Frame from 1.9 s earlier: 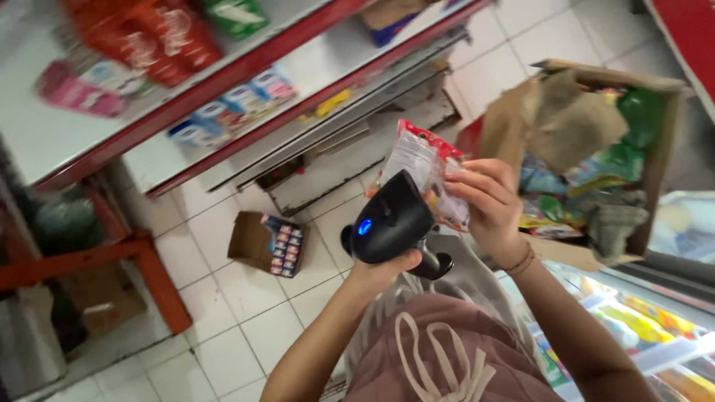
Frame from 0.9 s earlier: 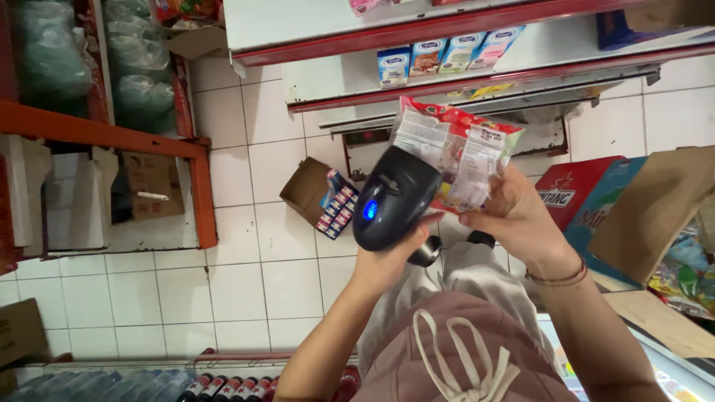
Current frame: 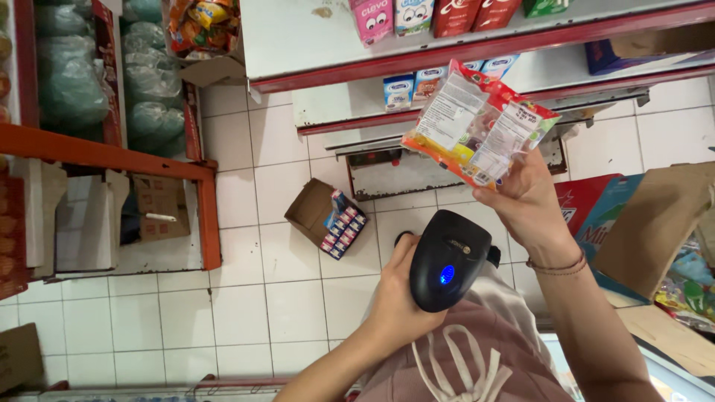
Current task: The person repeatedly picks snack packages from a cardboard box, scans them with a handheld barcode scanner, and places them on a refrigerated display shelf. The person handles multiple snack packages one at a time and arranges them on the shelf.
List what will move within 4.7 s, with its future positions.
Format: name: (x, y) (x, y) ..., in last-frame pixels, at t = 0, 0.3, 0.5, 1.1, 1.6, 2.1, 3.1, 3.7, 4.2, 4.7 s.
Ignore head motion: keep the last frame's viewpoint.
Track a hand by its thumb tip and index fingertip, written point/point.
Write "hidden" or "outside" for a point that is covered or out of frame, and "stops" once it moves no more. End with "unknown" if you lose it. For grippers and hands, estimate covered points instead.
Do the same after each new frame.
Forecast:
black handheld barcode scanner: (449, 260) (446, 249) (452, 241) (399, 250) (286, 199) (211, 139) outside outside (17, 59) (309, 192)
red and white Mini Jelly bag: (480, 126) (484, 119) (475, 114) (398, 76) (338, 30) outside outside outside outside outside
left hand: (448, 293)/(443, 246) (449, 275)/(443, 231) (457, 272)/(450, 210) (395, 212)/(396, 173) (331, 163)/(304, 117) (266, 147)/(186, 48) outside outside (73, 116)/(72, 64) (313, 230)/(321, 201)
right hand: (475, 197)/(497, 124) (474, 194)/(501, 119) (464, 195)/(494, 120) (410, 170)/(405, 154) (387, 64)/outside outside outside outside outside (382, 119)/(410, 82)

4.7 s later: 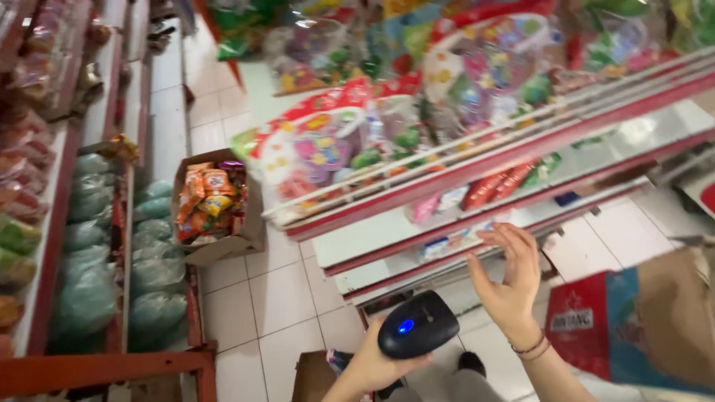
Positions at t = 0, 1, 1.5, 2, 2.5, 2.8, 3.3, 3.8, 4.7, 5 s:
black handheld barcode scanner: (418, 325) (618, 377) (648, 379) (639, 381) (692, 345) (618, 314) (476, 303) (460, 348) (459, 377) (458, 387)
yellow and green Mini Jelly bag: hidden outside outside outside outside (674, 324) (533, 258) (471, 247) (446, 250) (461, 250)
left hand: (433, 361)/(429, 332) outside/(621, 401) outside/(645, 396) outside (700, 387)/(695, 314) (656, 359)/(612, 297) (518, 328)/(470, 267) (507, 383)/(449, 299) outside/(449, 358) outside/(448, 368)
right hand: (471, 255)/(499, 228) outside/(713, 393) outside outside outside/(709, 339) (683, 290)/(654, 291) (581, 296)/(574, 278) (506, 262)/(485, 245) (478, 254)/(465, 234) (489, 261)/(479, 235)

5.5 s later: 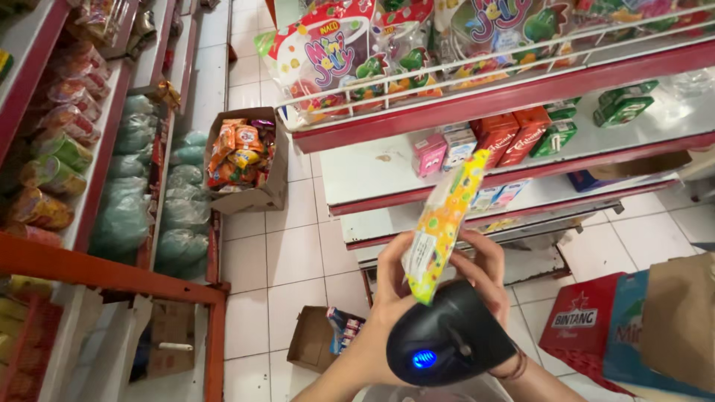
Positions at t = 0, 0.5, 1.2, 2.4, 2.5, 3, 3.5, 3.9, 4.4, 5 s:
black handheld barcode scanner: (449, 335) (392, 230) (352, 56) (469, 233) (488, 262) (583, 352) (634, 371) (632, 372) (672, 324) (542, 286)
yellow and green Mini Jelly bag: (445, 223) (479, 130) outside outside stops
red and white Mini Jelly bag: hidden hidden hidden hidden hidden outside outside outside outside (637, 256)
left hand: (453, 358)/(454, 289) (449, 252)/(390, 160) (385, 119)/(363, 60) (469, 256)/(465, 221) (493, 279)/(485, 263) (588, 377)/(581, 352) (637, 391)/(625, 373) (637, 393)/(623, 373) (692, 360)/(692, 342) (583, 322)/(564, 274)
right hand: (485, 300)/(447, 254) (494, 166)/(510, 110) (469, 36)/outside (571, 201)/(603, 170) (575, 242)/(602, 214) (623, 362)/(644, 343) outside outside outside (641, 273)/(619, 254)

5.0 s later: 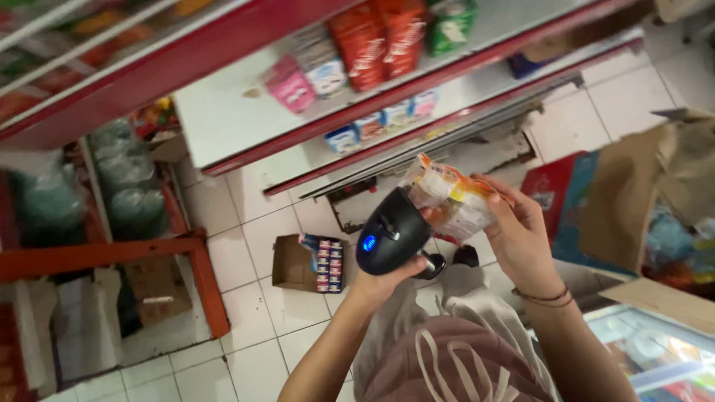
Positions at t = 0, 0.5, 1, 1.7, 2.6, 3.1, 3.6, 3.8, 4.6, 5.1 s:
black handheld barcode scanner: (393, 232) (313, 242) (253, 242) (265, 233) (252, 242) (214, 242) (253, 208) (256, 198) outside outside
red and white Mini Jelly bag: (452, 201) (335, 203) (314, 210) (338, 176) (351, 168) (333, 187) (350, 141) (368, 111) outside outside
left hand: (428, 265)/(419, 214) (343, 271)/(332, 229) (283, 267)/(270, 218) (275, 262)/(263, 231) (268, 261)/(255, 235) (232, 284)/(247, 219) (291, 252)/(295, 184) (305, 239)/(256, 133) outside outside
right hand: (497, 200)/(482, 179) (374, 187)/(368, 169) (359, 169)/(353, 171) (339, 195)/(349, 164) (339, 188)/(350, 159) (325, 214)/(314, 196) (398, 132)/(420, 80) (360, 160)/(375, 76) outside outside

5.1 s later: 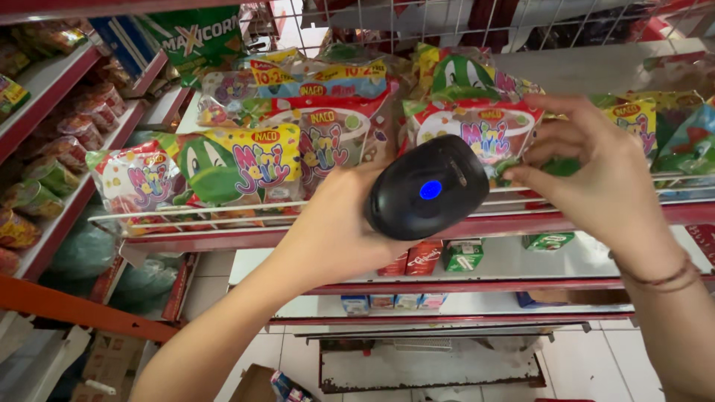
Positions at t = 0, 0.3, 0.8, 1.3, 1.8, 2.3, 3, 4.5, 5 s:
black handheld barcode scanner: (427, 188) (434, 187) (426, 335) outside outside outside outside outside outside
red and white Mini Jelly bag: (475, 134) (480, 147) (528, 180) stops
blue and yellow pudding bag: hidden hidden hidden outside outside outside outside (384, 387) (397, 378)
left hand: (415, 239)/(417, 190) (428, 235)/(411, 200) (421, 359)/(420, 330) outside outside outside outside outside outside
right hand: (513, 172)/(532, 103) (535, 176)/(533, 109) (564, 323)/(595, 299) outside outside outside outside outside/(402, 386) (407, 400)/(413, 371)

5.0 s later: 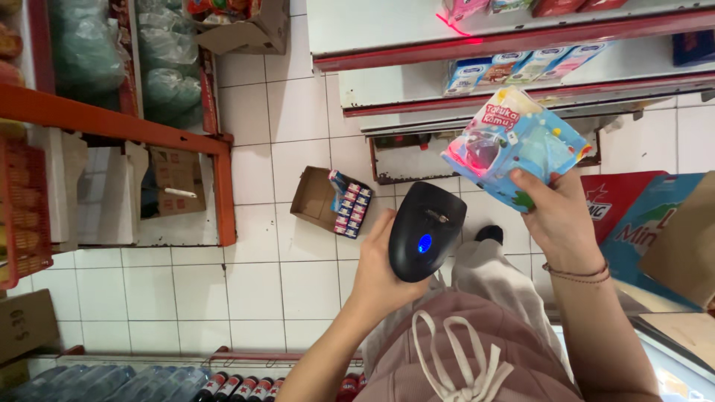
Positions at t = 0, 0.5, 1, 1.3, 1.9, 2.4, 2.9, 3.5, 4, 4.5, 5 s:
black handheld barcode scanner: (426, 231) (479, 247) (596, 231) (711, 164) hidden hidden hidden outside (708, 183) (663, 273) outside
blue and yellow pudding bag: (516, 147) (541, 134) outside outside hidden hidden hidden hidden hidden hidden hidden
left hand: (428, 264)/(423, 226) (475, 281)/(479, 218) (593, 278)/(631, 190) outside unknown
right hand: (517, 173)/(523, 141) (534, 177)/(533, 159) (675, 214)/(705, 161) outside unknown

